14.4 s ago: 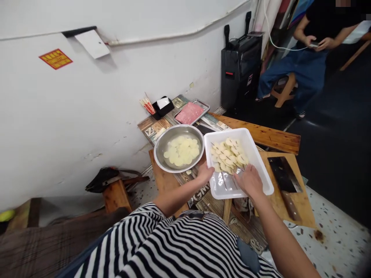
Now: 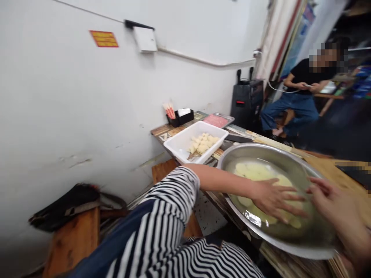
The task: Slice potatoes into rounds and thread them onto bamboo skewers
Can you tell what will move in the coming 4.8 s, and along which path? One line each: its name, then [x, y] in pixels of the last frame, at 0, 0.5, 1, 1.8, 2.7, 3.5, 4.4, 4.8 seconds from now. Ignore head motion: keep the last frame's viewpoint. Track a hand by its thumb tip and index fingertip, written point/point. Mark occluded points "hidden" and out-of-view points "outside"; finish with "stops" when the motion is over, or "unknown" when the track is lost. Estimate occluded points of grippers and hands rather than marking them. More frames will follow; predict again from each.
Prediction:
single bamboo skewer: hidden hidden [291, 170] [295, 174] [288, 185] stops
round potato slice: hidden hidden hidden [265, 161] [269, 153] [271, 153] [273, 155] [274, 155]
left hand: [287, 222]/[304, 214] [279, 192]/[287, 181] [271, 185]/[277, 183] [269, 158]/[269, 158] [266, 152]/[260, 149] [268, 154]/[261, 151] [276, 157]/[261, 155] [277, 157]/[261, 155]

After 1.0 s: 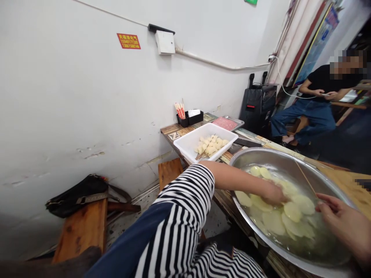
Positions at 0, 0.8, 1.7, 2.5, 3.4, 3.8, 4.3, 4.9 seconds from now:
single bamboo skewer: [307, 181] [314, 186] [306, 197] [301, 193] [302, 193] [304, 194] [302, 194] [306, 197]
round potato slice: hidden [279, 169] [284, 162] [286, 162] [290, 164] [291, 164] [293, 166] [296, 167]
left hand: [283, 195]/[289, 194] [284, 167]/[283, 166] [280, 160]/[275, 156] [284, 163]/[276, 159] [293, 166]/[275, 163] [294, 167]/[275, 162] [297, 169]/[276, 163] [299, 167]/[289, 161]
right hand: [317, 198]/[314, 196] [328, 212]/[318, 202] [323, 232]/[313, 215] [316, 223]/[305, 210] [317, 221]/[302, 215] [319, 213]/[297, 213] [313, 212]/[297, 213] [315, 218]/[307, 217]

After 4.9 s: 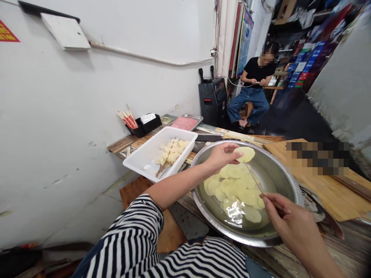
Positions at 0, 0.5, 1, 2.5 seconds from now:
left hand: [246, 154]/[239, 150] [242, 154]/[236, 153] [251, 156]/[242, 155] [251, 161]/[239, 158]
right hand: [264, 199]/[260, 198] [260, 191]/[257, 190] unknown

